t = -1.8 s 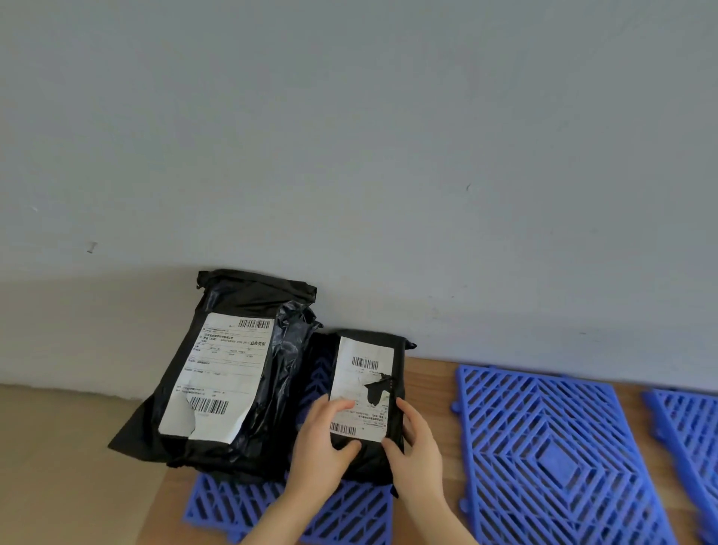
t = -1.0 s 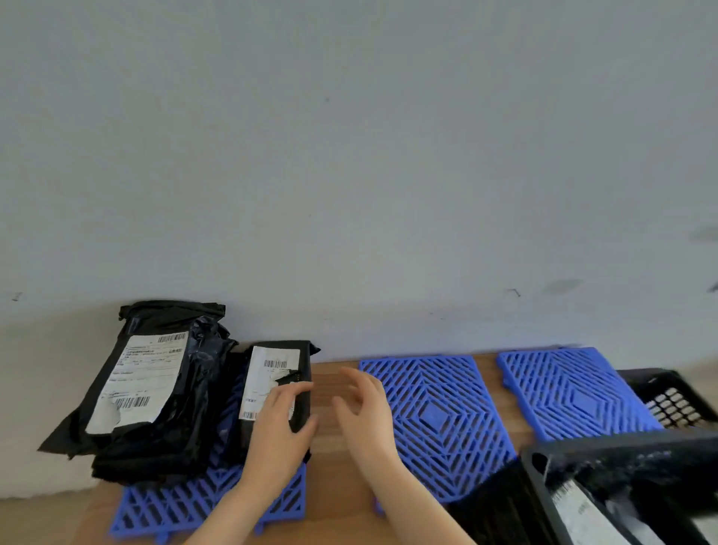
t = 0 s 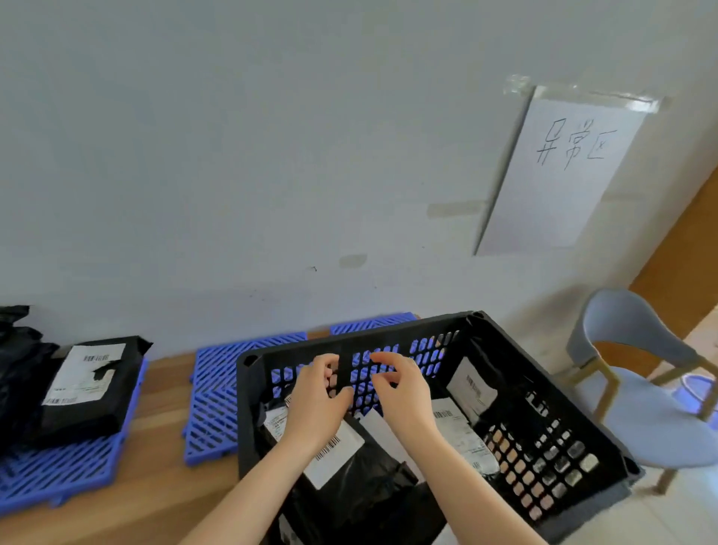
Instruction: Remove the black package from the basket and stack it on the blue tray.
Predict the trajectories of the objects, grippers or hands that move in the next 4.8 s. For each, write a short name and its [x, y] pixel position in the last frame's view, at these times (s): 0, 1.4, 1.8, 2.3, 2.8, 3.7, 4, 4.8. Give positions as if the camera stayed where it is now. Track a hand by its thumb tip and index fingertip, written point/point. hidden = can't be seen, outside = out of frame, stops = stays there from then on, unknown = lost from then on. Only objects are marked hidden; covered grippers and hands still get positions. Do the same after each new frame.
black package with creased label: [340, 463] [301, 390] [198, 387] outside [1, 409] [118, 385] [117, 384] [95, 367]
left hand: [351, 385]/[339, 354] [351, 413]/[310, 373] [241, 436]/[183, 396] outside outside [69, 392]/[69, 373] [72, 388]/[70, 370] [204, 364]/[203, 339]
right hand: [378, 373]/[371, 352] [368, 392]/[356, 342] [268, 403]/[264, 334] [4, 497]/[2, 417] outside/[5, 372] [93, 392]/[105, 367] [91, 385]/[105, 360] [257, 357]/[257, 339]

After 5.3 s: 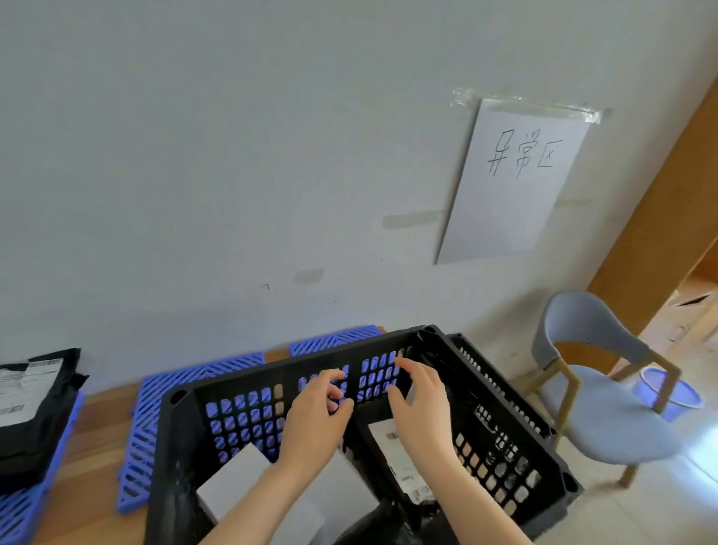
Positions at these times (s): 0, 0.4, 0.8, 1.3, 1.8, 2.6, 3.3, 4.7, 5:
black package with white label: [428, 400] [428, 400] [424, 388] [405, 367] [263, 397] outside [8, 405] outside outside
left hand: [350, 398]/[346, 376] [430, 392]/[420, 358] [433, 396]/[413, 354] [420, 369]/[376, 319] [277, 414]/[200, 352] outside outside [103, 366]/[105, 341] [274, 408]/[279, 379]
right hand: [392, 382]/[394, 354] [443, 412]/[457, 379] [441, 389]/[440, 378] [449, 317]/[443, 304] [299, 297]/[325, 282] outside [0, 419]/[12, 366] [151, 342]/[147, 324] [336, 382]/[336, 360]

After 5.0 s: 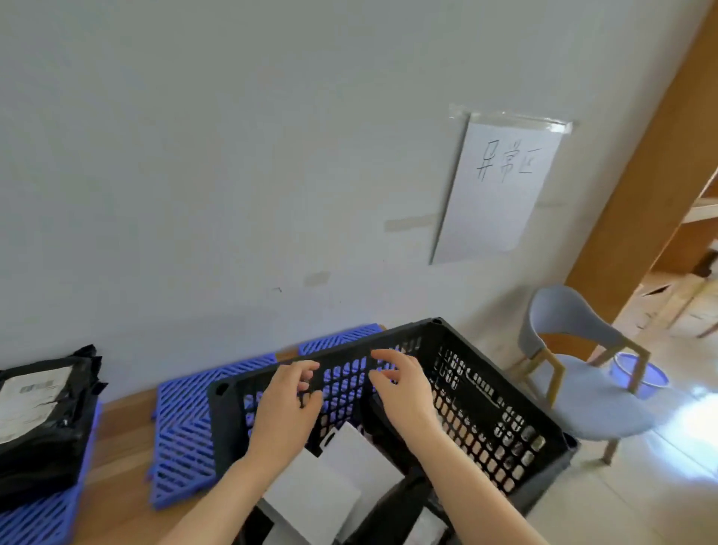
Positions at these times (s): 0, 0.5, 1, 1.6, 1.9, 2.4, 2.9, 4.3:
narrow black package with white label: [423, 438] [423, 438] [422, 445] [407, 390] [362, 380] [111, 485] [12, 456] [26, 400]
left hand: [317, 394]/[322, 368] [412, 414]/[386, 386] [418, 427]/[391, 402] [423, 398]/[395, 356] [377, 395]/[351, 353] [94, 529]/[34, 484] outside outside
right hand: [373, 368]/[370, 349] [426, 391]/[424, 371] [425, 422]/[420, 401] [433, 382]/[423, 340] [393, 373]/[386, 321] [143, 476]/[147, 399] [35, 453]/[43, 390] [22, 393]/[53, 357]

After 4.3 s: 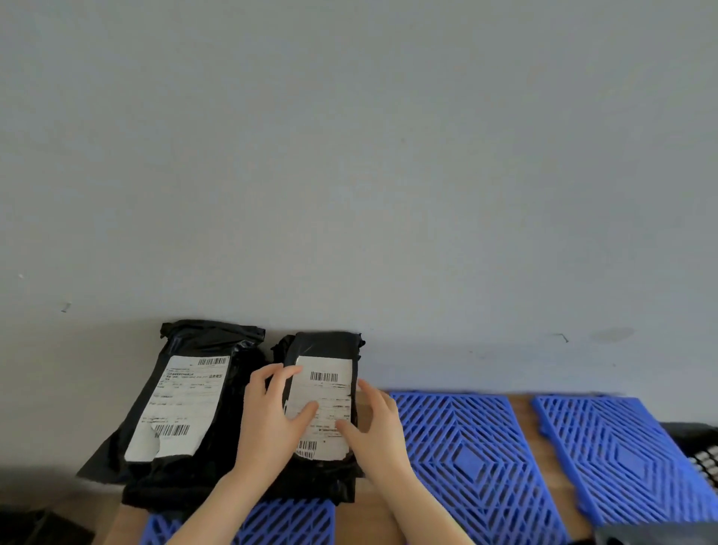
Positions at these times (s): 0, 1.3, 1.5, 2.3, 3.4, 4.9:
large black package with split label: hidden outside outside outside outside [192, 372]
left hand: [314, 408]/[300, 371] outside outside outside outside [219, 389]/[200, 347]
right hand: [341, 418]/[360, 376] outside outside outside outside [284, 419]/[291, 380]

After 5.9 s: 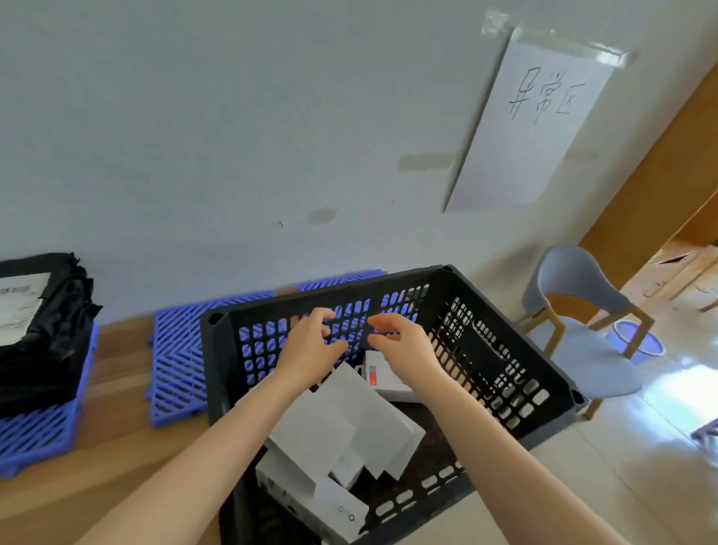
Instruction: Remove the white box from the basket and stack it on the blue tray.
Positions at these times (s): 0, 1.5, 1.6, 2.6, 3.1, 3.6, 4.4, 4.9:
plain white box: [310, 434] [319, 361] [315, 344] [150, 245] [130, 243] [157, 297] [173, 319] [178, 323]
left hand: [344, 340]/[334, 312] [309, 397]/[248, 342] [301, 379]/[239, 327] [121, 260]/[99, 231] [111, 267]/[88, 235] [146, 320]/[138, 298] [175, 347]/[157, 322] [128, 299]/[127, 281]
right hand: [372, 333]/[368, 316] [327, 366]/[319, 337] [323, 351]/[315, 321] [178, 263]/[194, 240] [160, 262]/[172, 243] [180, 303]/[192, 300] [191, 324]/[209, 311] [127, 253]/[142, 238]

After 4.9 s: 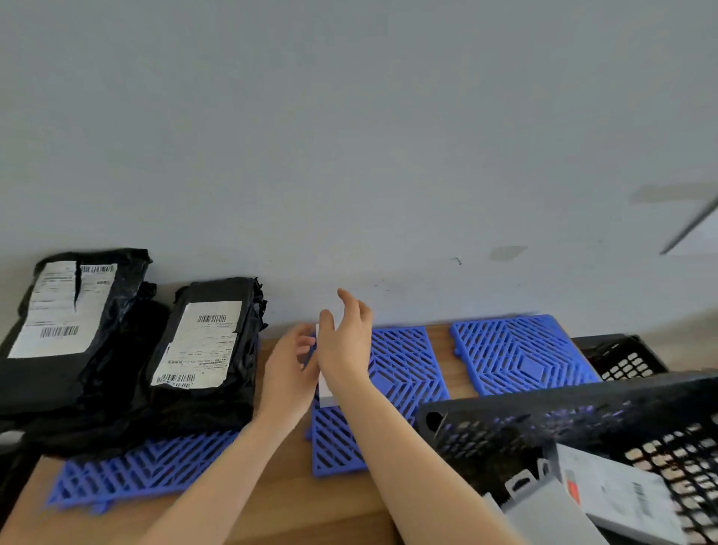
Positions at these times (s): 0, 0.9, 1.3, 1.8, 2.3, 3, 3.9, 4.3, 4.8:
white box with hang tab: [550, 515] [550, 515] [550, 515] outside [574, 505] [500, 461] [331, 332] [331, 332] [349, 357]
left hand: [319, 355]/[318, 332] [604, 481]/[586, 445] [580, 513]/[532, 467] outside/[546, 507] outside/[581, 500] outside/[504, 506] [343, 380]/[308, 329] [322, 354]/[309, 325] [336, 371]/[323, 344]
right hand: [330, 307]/[341, 286] [674, 455]/[643, 437] [600, 514]/[582, 474] outside/[577, 492] [669, 513]/[636, 462] [640, 544]/[622, 471] [371, 357]/[383, 310] [349, 341]/[360, 316] [356, 360]/[367, 343]

